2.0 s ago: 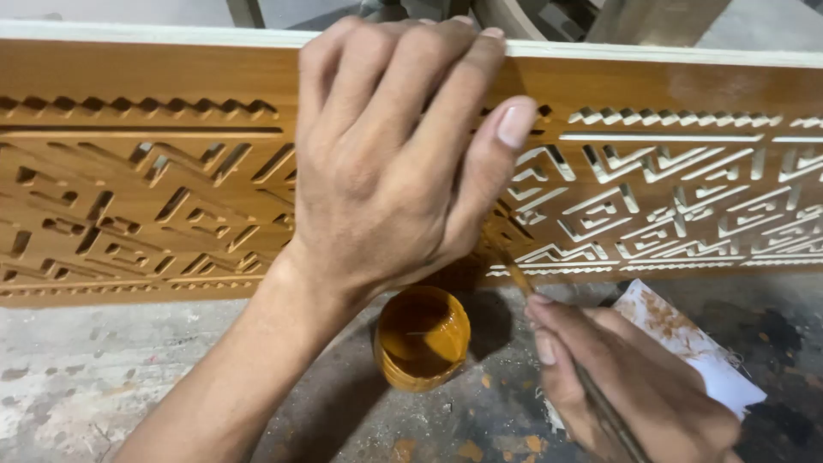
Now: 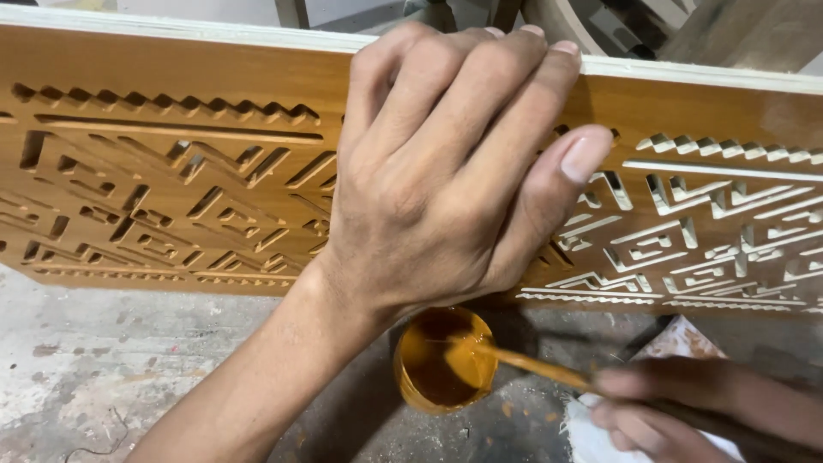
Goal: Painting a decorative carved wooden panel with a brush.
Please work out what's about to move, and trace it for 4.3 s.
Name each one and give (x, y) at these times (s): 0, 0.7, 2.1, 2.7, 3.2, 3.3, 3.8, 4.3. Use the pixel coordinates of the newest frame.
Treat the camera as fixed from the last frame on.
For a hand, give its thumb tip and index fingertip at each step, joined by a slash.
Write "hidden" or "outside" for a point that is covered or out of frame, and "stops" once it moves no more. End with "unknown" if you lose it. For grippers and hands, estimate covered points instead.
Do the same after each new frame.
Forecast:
thin paintbrush: (617, 392) (630, 369) (671, 345) (648, 355) (624, 358) (662, 353) (648, 413) (651, 344)
right hand: (622, 412)/(615, 377) (627, 352)/(628, 344) (667, 384)/(662, 352) (633, 357)/(645, 327) (624, 360)/(636, 329) (643, 364)/(652, 329) (655, 426)/(639, 377) (628, 341)/(619, 320)

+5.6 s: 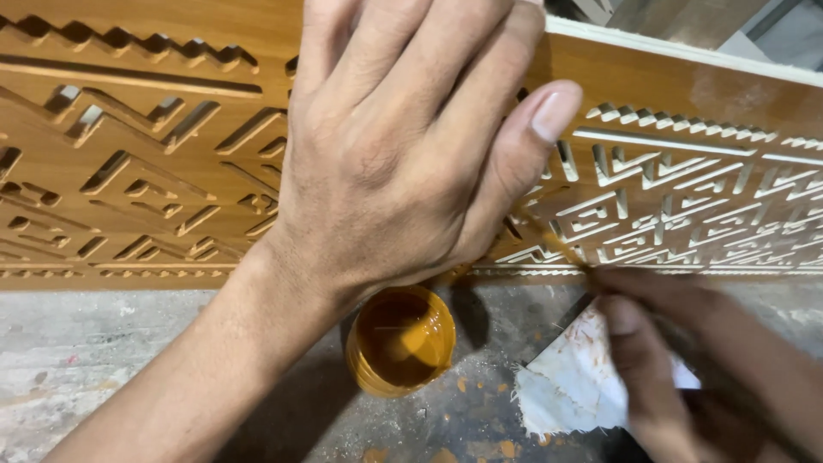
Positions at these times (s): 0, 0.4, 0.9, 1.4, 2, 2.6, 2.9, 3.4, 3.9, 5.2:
thin paintbrush: (630, 306) (655, 312) (646, 319) (630, 310) (600, 332) (642, 323) (646, 313) (648, 318) (681, 320) (668, 321)
left hand: (517, 114)/(507, 26) (512, 117)/(510, 26) (508, 120)/(505, 33) (510, 122)/(515, 43) (511, 122)/(510, 44) (511, 122)/(512, 36) (513, 120)/(513, 36) (513, 113)/(515, 35) (554, 67)/outside (544, 84)/(524, 19)
right hand: (622, 303)/(614, 277) (641, 307)/(637, 278) (642, 316)/(641, 288) (609, 308)/(612, 274) (585, 312)/(588, 280) (631, 309)/(636, 278) (642, 310)/(643, 288) (650, 313)/(644, 287) (726, 326)/(691, 314) (723, 345)/(704, 332)

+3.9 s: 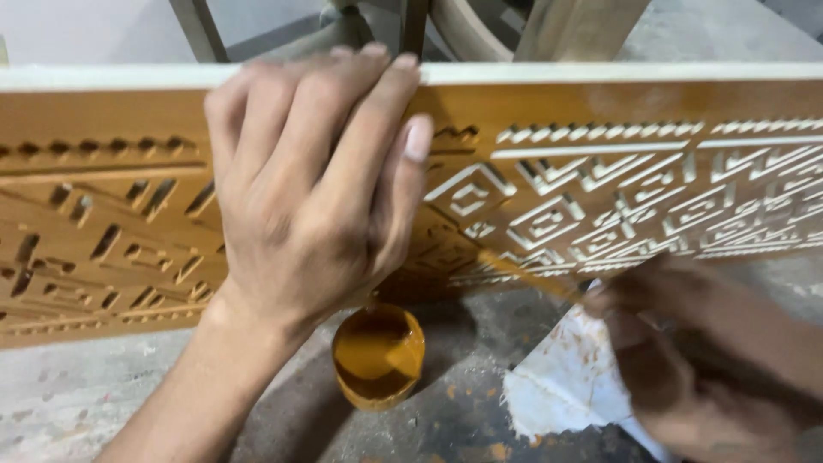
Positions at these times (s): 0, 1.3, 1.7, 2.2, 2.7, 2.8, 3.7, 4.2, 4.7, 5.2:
thin paintbrush: (598, 306) (598, 307) (564, 312) (577, 330) (521, 357) (536, 325) (609, 339) (557, 336) (505, 330) (516, 330)
left hand: (397, 130)/(389, 79) (384, 147)/(364, 100) (373, 155)/(362, 102) (376, 154)/(362, 94) (384, 148)/(368, 91) (381, 149)/(368, 95) (381, 151)/(373, 95) (372, 154)/(370, 101) (373, 155)/(368, 99) (371, 160)/(372, 105)
right hand: (633, 307)/(608, 299) (642, 324)/(632, 313) (564, 307)/(565, 290) (598, 361)/(578, 326) (457, 366)/(461, 342) (483, 339)/(489, 324) (630, 363)/(630, 339) (557, 353)/(561, 328) (505, 341)/(509, 321) (510, 352)/(518, 318)

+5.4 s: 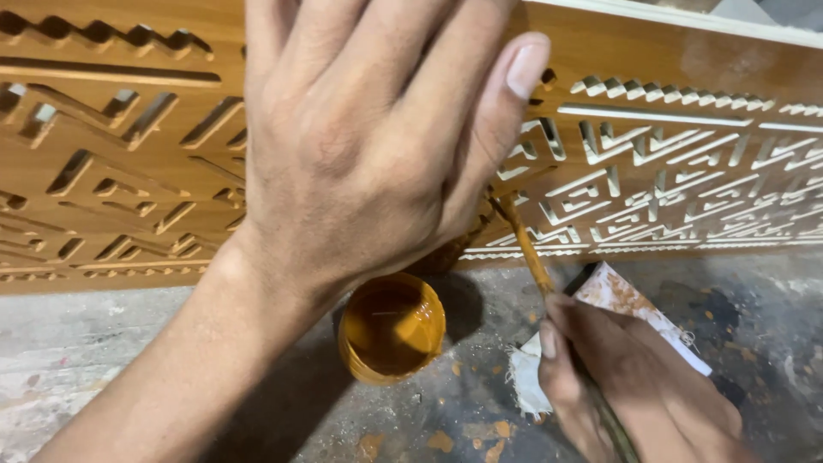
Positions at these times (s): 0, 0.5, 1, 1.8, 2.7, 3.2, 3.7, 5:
thin paintbrush: (559, 315) (557, 318) (569, 324) (543, 322) (604, 342) (588, 296) (625, 331) (634, 355)
left hand: (459, 92)/(476, 8) (462, 95)/(496, 9) (453, 98)/(495, 24) (457, 96)/(494, 22) (476, 80)/(491, 8) (474, 74)/(480, 13) (485, 71)/outside (469, 114)/(490, 29)
right hand: (559, 326)/(572, 296) (559, 332)/(560, 298) (563, 335)/(556, 315) (535, 345)/(530, 312) (588, 358)/(574, 330) (610, 272)/(596, 284) (655, 342)/(618, 339) (615, 337)/(623, 293)

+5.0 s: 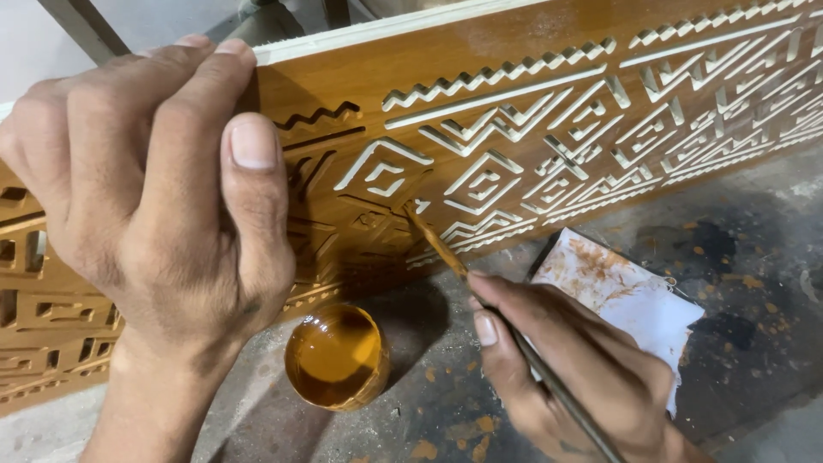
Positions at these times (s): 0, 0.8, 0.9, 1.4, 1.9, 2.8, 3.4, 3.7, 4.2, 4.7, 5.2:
thin paintbrush: (512, 332) (530, 330) (550, 332) (537, 338) (448, 344) (510, 352) (494, 298) (499, 328) (600, 297) (549, 320) (482, 317)
left hand: (224, 174)/(228, 92) (221, 172)/(216, 89) (218, 172)/(215, 88) (221, 148)/(215, 83) (218, 161)/(201, 90) (215, 147)/(187, 83) (216, 156)/(182, 83) (215, 156)/(197, 87) (208, 154)/(188, 89) (212, 157)/(191, 92) (204, 166)/(177, 99)
right hand: (492, 319)/(492, 273) (517, 315)/(504, 285) (523, 306)/(513, 269) (506, 318)/(497, 282) (444, 353)/(418, 299) (521, 378)/(502, 339) (467, 288)/(471, 289) (490, 317)/(486, 315) (649, 280)/(626, 281) (545, 344)/(550, 320) (460, 316)/(455, 281)

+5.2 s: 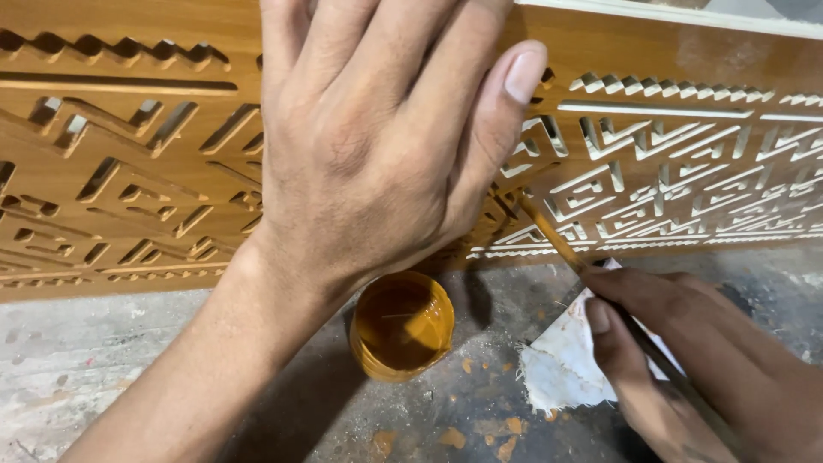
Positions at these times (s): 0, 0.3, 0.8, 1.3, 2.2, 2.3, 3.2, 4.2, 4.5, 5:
thin paintbrush: (622, 315) (627, 316) (649, 316) (590, 321) (674, 334) (671, 332) (652, 317) (584, 313) (567, 315) (589, 323)
left hand: (481, 83)/(483, 6) (476, 90)/(489, 11) (473, 94)/(494, 14) (473, 93)/(490, 17) (484, 91)/(499, 23) (490, 79)/(496, 21) (495, 83)/outside (472, 97)/(499, 21) (468, 101)/(503, 40) (469, 106)/(501, 39)
right hand: (594, 309)/(600, 274) (595, 304)/(597, 267) (617, 300)/(624, 262) (577, 319)/(583, 289) (713, 310)/(706, 278) unknown

